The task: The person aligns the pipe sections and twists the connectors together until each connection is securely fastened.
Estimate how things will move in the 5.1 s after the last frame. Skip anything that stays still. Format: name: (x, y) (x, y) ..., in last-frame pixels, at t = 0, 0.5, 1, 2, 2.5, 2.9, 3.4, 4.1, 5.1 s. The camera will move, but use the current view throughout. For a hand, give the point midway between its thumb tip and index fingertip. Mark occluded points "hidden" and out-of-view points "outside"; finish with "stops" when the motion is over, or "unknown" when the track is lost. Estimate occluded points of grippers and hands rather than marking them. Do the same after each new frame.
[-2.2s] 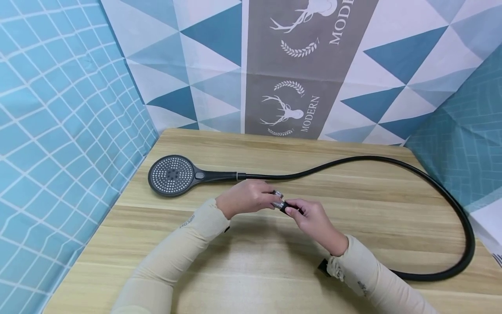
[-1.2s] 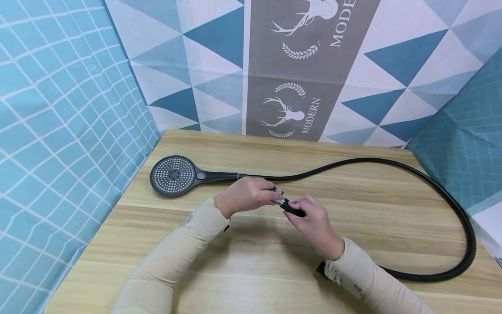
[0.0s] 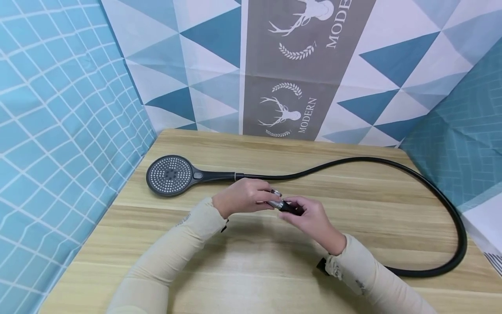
chrome valve connector: (275, 200) (273, 199) (274, 200) (274, 197) (271, 192) (268, 192) stops
left hand: (273, 205) (273, 205) (273, 206) (273, 202) (272, 197) (269, 197) stops
right hand: (277, 210) (278, 213) (277, 213) (277, 211) (284, 209) (282, 209) (282, 206) (278, 204) (272, 200)

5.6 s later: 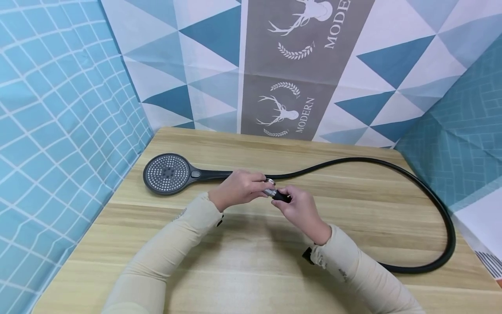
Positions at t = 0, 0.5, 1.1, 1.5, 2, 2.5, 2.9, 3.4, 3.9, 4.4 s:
chrome valve connector: (269, 188) (268, 191) (266, 194) (267, 195) (263, 191) (250, 185) (244, 187) (241, 188) stops
left hand: (267, 192) (268, 196) (266, 201) (264, 203) (261, 199) (249, 192) (241, 193) (238, 195) stops
right hand: (271, 199) (269, 203) (269, 205) (270, 207) (269, 204) (278, 209) (281, 220) (282, 226) stops

